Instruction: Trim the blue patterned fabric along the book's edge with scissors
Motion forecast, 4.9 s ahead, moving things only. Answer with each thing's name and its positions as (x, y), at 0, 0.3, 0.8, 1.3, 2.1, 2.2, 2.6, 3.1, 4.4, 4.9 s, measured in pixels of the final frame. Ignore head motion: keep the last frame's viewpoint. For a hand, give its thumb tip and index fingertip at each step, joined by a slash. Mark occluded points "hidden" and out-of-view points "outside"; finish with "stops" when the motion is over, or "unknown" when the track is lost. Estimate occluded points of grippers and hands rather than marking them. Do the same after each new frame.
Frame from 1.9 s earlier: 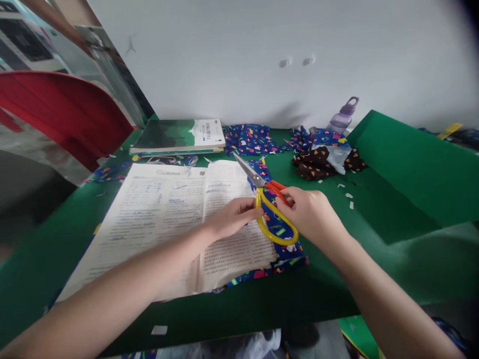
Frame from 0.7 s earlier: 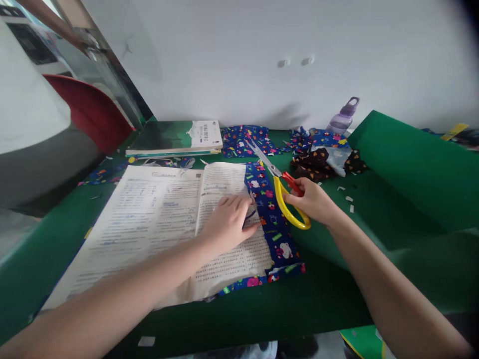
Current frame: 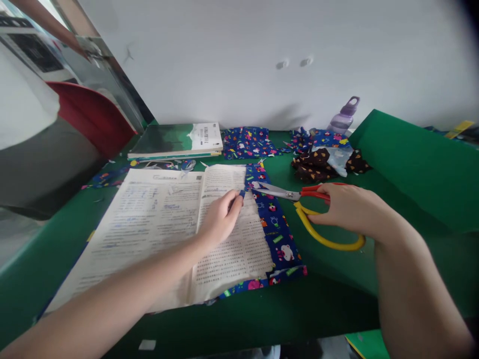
scissors with red and yellow handles: (291, 196) (295, 203) (280, 202) (271, 203) (269, 202) (268, 203) (268, 202) (267, 202) (273, 200) (279, 201)
thin strip of blue patterned fabric: (237, 198) (240, 204) (242, 208) (243, 211) (245, 211) (244, 211) (244, 212) (244, 212) (245, 218) (246, 218)
left hand: (242, 198)/(239, 210) (247, 203)/(245, 211) (252, 208)/(251, 209) (253, 209)/(252, 212) (255, 211)/(253, 212) (255, 211)/(253, 212) (254, 212)/(254, 212) (254, 212)/(253, 213) (255, 216)/(255, 221) (255, 216)/(255, 221)

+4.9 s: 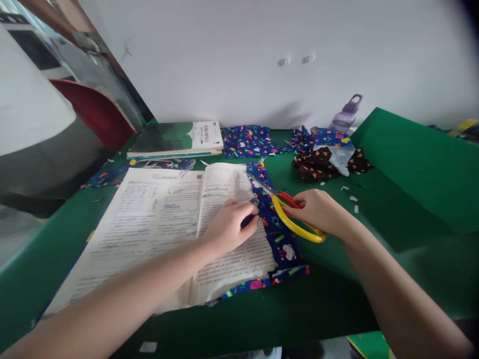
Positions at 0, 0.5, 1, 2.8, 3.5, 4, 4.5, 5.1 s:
scissors with red and yellow handles: (281, 201) (283, 192) (280, 192) (283, 197) (281, 197) (284, 196) (285, 187) (287, 171)
thin strip of blue patterned fabric: (248, 218) (248, 220) (249, 215) (316, 188) (320, 180) stops
left hand: (257, 217)/(257, 222) (257, 218)/(252, 224) (257, 215)/(261, 216) (253, 216)/(263, 208) (259, 227)/(270, 222) stops
right hand: (279, 208)/(299, 216) (284, 201)/(299, 204) (288, 193)/(296, 196) (316, 174)/(316, 164) (283, 206)/(297, 201) (289, 208)/(296, 200) unknown

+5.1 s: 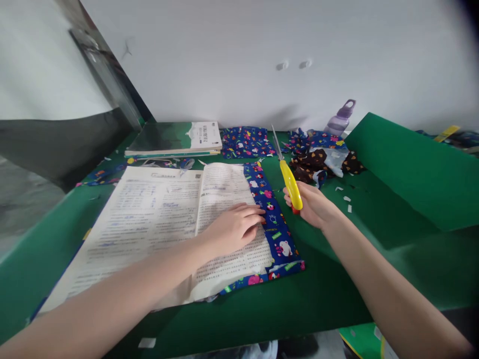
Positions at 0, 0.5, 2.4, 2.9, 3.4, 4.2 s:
scissors with red and yellow handles: (285, 171) (297, 167) (350, 260) (341, 256) (340, 252) hidden
left hand: (258, 227)/(268, 224) (258, 226)/(267, 224) (259, 230)/(262, 228) (264, 253)/(269, 257) (272, 281)/(270, 272) (277, 280)/(267, 275)
right hand: (290, 183)/(287, 186) (317, 167)/(298, 183) (359, 291)/(357, 247) (353, 274)/(340, 235) (364, 261)/(338, 227) unknown

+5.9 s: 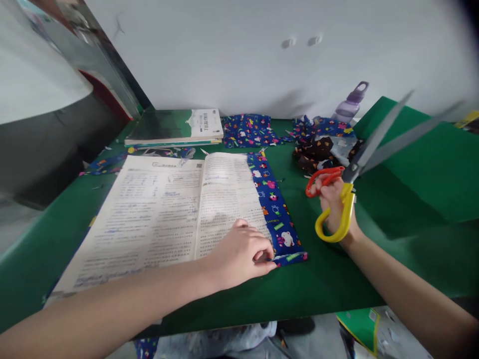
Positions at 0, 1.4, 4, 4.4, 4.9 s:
scissors with red and yellow handles: (347, 179) (321, 246) (322, 241) (321, 228) (308, 213)
left hand: (278, 266)/(267, 262) (291, 355)/(306, 297) (289, 337)/(309, 304) (289, 345)/(309, 304) (290, 351)/(310, 303)
right hand: (321, 190)/(316, 182) (331, 251)/(313, 225) (336, 232)/(328, 229) (329, 230)/(328, 221) (318, 229)/(311, 212)

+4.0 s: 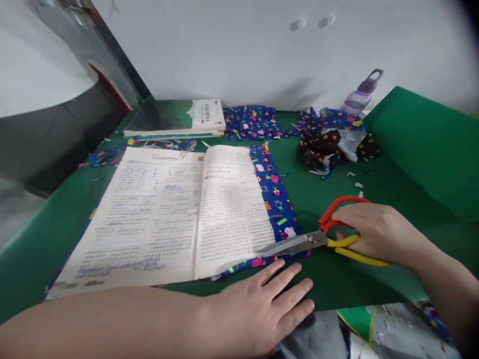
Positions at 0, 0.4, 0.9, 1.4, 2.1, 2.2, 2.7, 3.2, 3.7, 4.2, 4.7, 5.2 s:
scissors with red and yellow handles: (327, 238) (327, 224) (314, 209) (314, 198) (322, 197) (321, 195) (326, 190) (322, 182) (328, 165) (330, 169) (326, 172) (323, 175)
left hand: (292, 335)/(314, 303) (292, 342)/(314, 302) (293, 349)/(314, 302) (295, 345)/(314, 302) (294, 348)/(314, 302) (295, 348)/(314, 302) (295, 352)/(314, 305) (296, 353)/(315, 303) (294, 343)/(314, 303) (303, 328)/(313, 279) (252, 203)/(253, 196) (257, 205)/(264, 206)
right hand: (343, 229)/(334, 226) (335, 227)/(335, 217) (324, 226)/(317, 209) (319, 211)/(313, 202) (325, 211)/(320, 205) (331, 206)/(322, 206) (330, 215)/(322, 207) (327, 201)/(316, 201) (331, 179)/(320, 187) (328, 187)/(316, 187) (324, 191)/(315, 187) (321, 194)/(314, 189)

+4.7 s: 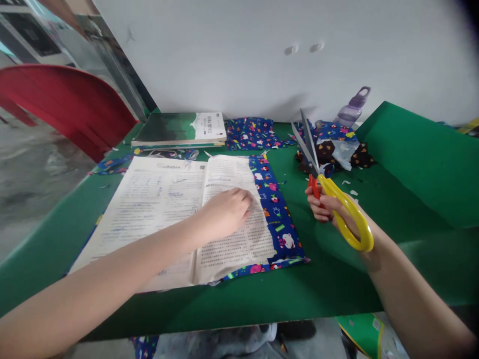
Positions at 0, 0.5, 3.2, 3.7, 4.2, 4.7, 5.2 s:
scissors with red and yellow handles: (319, 181) (316, 183) (321, 276) (311, 270) stops
left hand: (251, 209)/(252, 203) (255, 212)/(263, 212) (262, 220)/(269, 229) (261, 221)/(271, 229) (261, 221)/(273, 229) (257, 208)/(270, 209) (253, 204)/(267, 193)
right hand: (317, 198)/(309, 194) (314, 201)/(308, 196) (332, 315)/(341, 280) (320, 301)/(329, 274) (317, 300)/(330, 274) (317, 300)/(330, 274) (317, 304)/(331, 275)

